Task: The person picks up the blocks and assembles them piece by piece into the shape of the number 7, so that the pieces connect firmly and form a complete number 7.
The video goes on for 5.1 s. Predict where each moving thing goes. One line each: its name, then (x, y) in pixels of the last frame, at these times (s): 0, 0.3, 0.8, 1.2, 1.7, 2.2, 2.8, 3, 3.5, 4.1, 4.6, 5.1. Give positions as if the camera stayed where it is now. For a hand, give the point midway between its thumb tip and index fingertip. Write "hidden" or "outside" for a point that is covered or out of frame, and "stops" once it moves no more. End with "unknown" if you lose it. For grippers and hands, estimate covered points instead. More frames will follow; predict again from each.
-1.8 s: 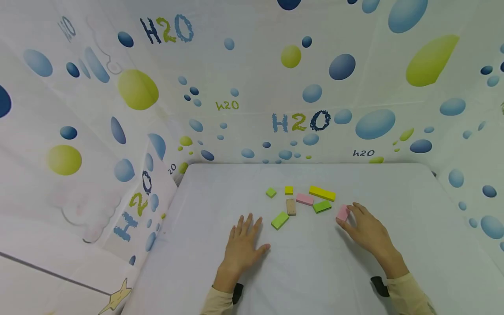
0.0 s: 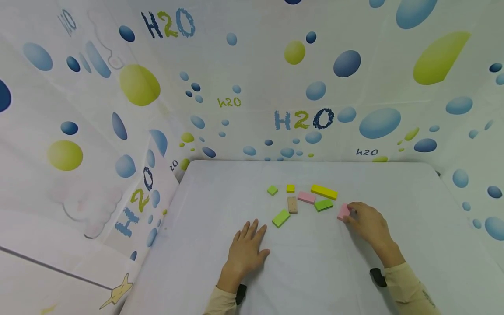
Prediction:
pink rectangular block: (343, 212) (343, 212) (341, 216) (339, 219) (336, 222) (332, 225) (330, 227) (328, 228) (325, 230) (323, 232) (321, 236) (318, 238)
right hand: (340, 213) (339, 213) (337, 217) (335, 220) (332, 224) (328, 227) (325, 229) (324, 230) (321, 232) (318, 236) (315, 239) (312, 242)

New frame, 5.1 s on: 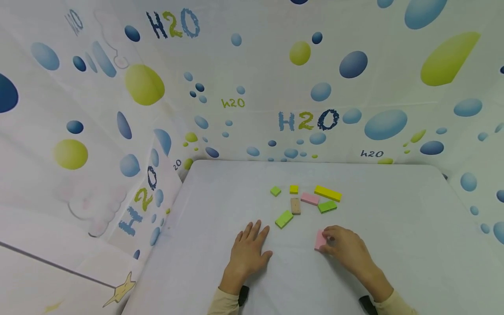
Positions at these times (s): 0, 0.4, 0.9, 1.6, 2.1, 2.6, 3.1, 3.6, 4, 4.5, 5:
right hand: (315, 244) (314, 246) (312, 249) (312, 243) (318, 223) (319, 212) (319, 210) stops

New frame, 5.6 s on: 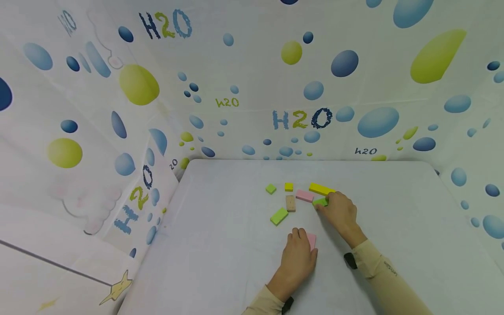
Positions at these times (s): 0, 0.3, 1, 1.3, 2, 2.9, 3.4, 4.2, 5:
green rectangular block: (320, 202) (321, 203) (319, 206) (316, 209) (315, 215) (314, 222) stops
right hand: (316, 205) (316, 204) (313, 207) (311, 209) (310, 215) (308, 222) stops

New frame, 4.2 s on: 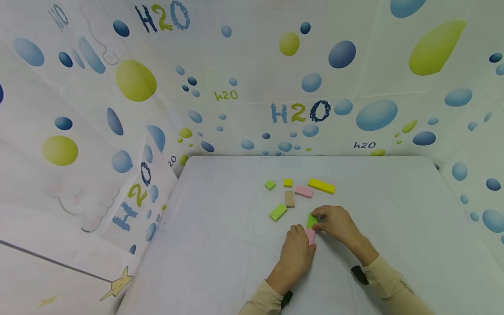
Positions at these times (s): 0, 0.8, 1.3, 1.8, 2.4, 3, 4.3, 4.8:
pink rectangular block: (304, 192) (304, 192) (304, 192) (304, 192) (303, 192) (303, 192) (310, 199) (313, 200)
left hand: (302, 239) (299, 233) (302, 229) stops
right hand: (306, 221) (306, 221) (308, 219) (308, 201) (301, 192) (296, 191) (302, 198) (306, 199)

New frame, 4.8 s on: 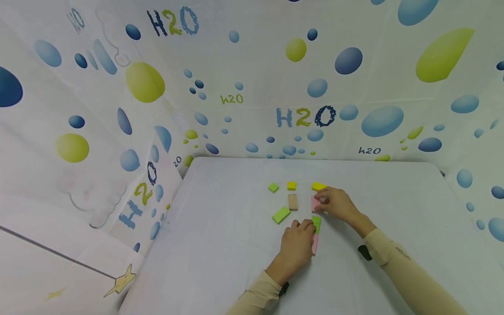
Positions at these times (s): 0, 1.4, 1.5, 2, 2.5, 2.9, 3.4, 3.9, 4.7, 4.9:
right hand: (309, 203) (311, 207) (311, 207) (311, 208) (311, 209) (311, 210) (312, 206) (317, 197) (317, 187) (315, 189)

